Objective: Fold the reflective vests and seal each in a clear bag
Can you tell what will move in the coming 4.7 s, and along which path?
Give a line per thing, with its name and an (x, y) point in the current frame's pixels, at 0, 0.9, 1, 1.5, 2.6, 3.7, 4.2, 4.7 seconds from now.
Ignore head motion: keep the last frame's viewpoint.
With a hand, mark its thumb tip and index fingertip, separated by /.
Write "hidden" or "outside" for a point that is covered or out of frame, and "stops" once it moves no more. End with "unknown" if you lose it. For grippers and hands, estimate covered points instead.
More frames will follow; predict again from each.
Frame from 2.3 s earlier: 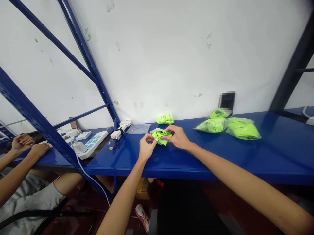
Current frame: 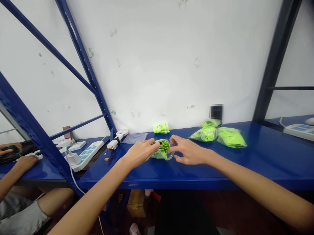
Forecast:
neon reflective vest in a clear bag: (162, 149) (168, 152) (166, 149) (170, 155) (169, 153) (165, 155) (164, 157) (162, 157)
left hand: (156, 150)/(158, 148) (164, 141)/(165, 135) (164, 139)/(164, 135) (167, 140)/(167, 139) (158, 139)/(162, 141) (161, 140)/(163, 140) (157, 143)/(158, 146) (158, 148)/(160, 141)
right hand: (175, 155)/(169, 153) (174, 138)/(174, 138) (173, 140)/(170, 138) (171, 142)/(174, 147) (163, 138)/(163, 141) (162, 140)/(161, 142) (162, 144)/(163, 145) (170, 146)/(167, 142)

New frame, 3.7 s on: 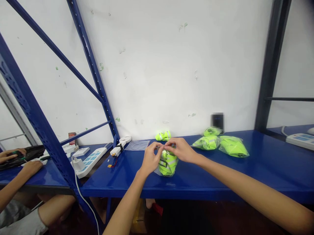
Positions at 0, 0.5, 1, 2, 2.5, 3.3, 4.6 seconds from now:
neon reflective vest in a clear bag: (167, 163) (166, 164) (166, 164) (165, 165) (165, 165) (166, 167) (166, 169)
left hand: (164, 147)/(165, 147) (160, 150)/(161, 153) (161, 155)/(163, 148) (166, 153)/(166, 153) (168, 153)/(168, 155) (170, 154)/(170, 156) (167, 158)/(166, 160)
right hand: (165, 148)/(164, 149) (165, 151)/(165, 153) (173, 154)/(170, 150) (174, 151)/(174, 153) (173, 153)/(173, 155) (171, 154)/(172, 156) (172, 159)/(170, 160)

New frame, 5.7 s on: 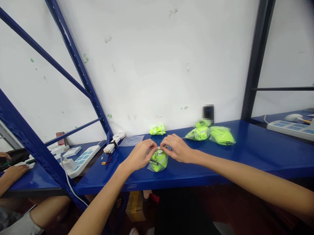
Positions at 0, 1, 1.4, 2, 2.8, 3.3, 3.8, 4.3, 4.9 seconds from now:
neon reflective vest in a clear bag: (158, 161) (163, 166) (168, 137) (185, 127) stops
neon reflective strap vest with black buckle: (158, 130) (158, 130) (158, 130) (155, 129) (159, 137) (161, 137) (165, 141) (161, 140) (163, 143)
left hand: (157, 148)/(157, 151) (157, 154)/(154, 156) (142, 141)/(142, 141) (149, 137)/(149, 136) (155, 138)/(155, 133) (158, 139)/(155, 129) (163, 143)/(161, 133) (154, 133)/(158, 139) (161, 138)/(158, 129)
right hand: (163, 148)/(163, 150) (167, 154)/(166, 155) (178, 124)/(177, 125) (160, 135)/(155, 126) (162, 135)/(159, 129) (165, 137)/(163, 130) (167, 130)/(166, 132) (167, 137)/(165, 128) (168, 130)/(166, 130)

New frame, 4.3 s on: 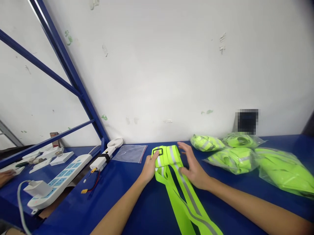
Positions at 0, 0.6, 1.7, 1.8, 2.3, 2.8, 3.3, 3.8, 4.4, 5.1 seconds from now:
neon reflective strap vest with black buckle: (170, 167) (174, 174) (178, 196) (180, 199) (180, 200) (181, 210) hidden (178, 205) (181, 202) (181, 201)
left hand: (159, 151)/(165, 160) (171, 166)/(166, 146) (160, 155)/(165, 149) (165, 160)/(162, 147) (176, 171)/(165, 146) (175, 174)/(174, 163) unknown
right hand: (181, 163)/(176, 146) (181, 152)/(177, 148) (183, 162)/(184, 162) (186, 159)/(183, 158) (185, 162)/(180, 159) (185, 164)/(181, 155) unknown

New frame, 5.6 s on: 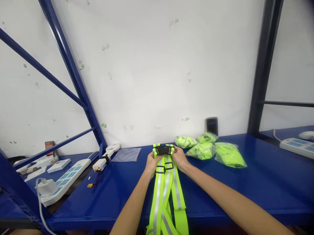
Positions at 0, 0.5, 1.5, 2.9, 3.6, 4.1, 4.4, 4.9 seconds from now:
left hand: (165, 155)/(162, 152) (166, 157)/(164, 152) (155, 150)/(159, 149) unknown
right hand: (167, 152)/(165, 147) (167, 154)/(165, 152) (164, 151)/(163, 147) (167, 154)/(167, 140) (167, 149)/(162, 150) (166, 155)/(163, 148) (169, 153)/(166, 146) (172, 156)/(164, 147)

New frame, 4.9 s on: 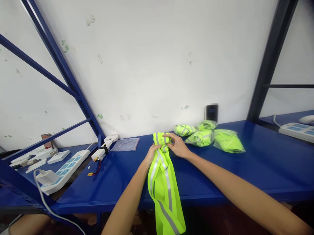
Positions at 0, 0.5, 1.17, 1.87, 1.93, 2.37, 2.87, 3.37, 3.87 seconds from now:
neon reflective strap vest with black buckle: (162, 164) (163, 166) (162, 162) (163, 160) (162, 155) stops
left hand: (162, 144)/(163, 140) (154, 140)/(157, 138) (152, 147)/(152, 136) unknown
right hand: (170, 144)/(162, 136) (168, 140)/(167, 137) (162, 150)/(160, 144) (161, 144)/(160, 140) (162, 142)/(161, 139) (165, 139)/(164, 136) (166, 137)/(164, 138) (164, 142)/(165, 136) (165, 145)/(162, 137)

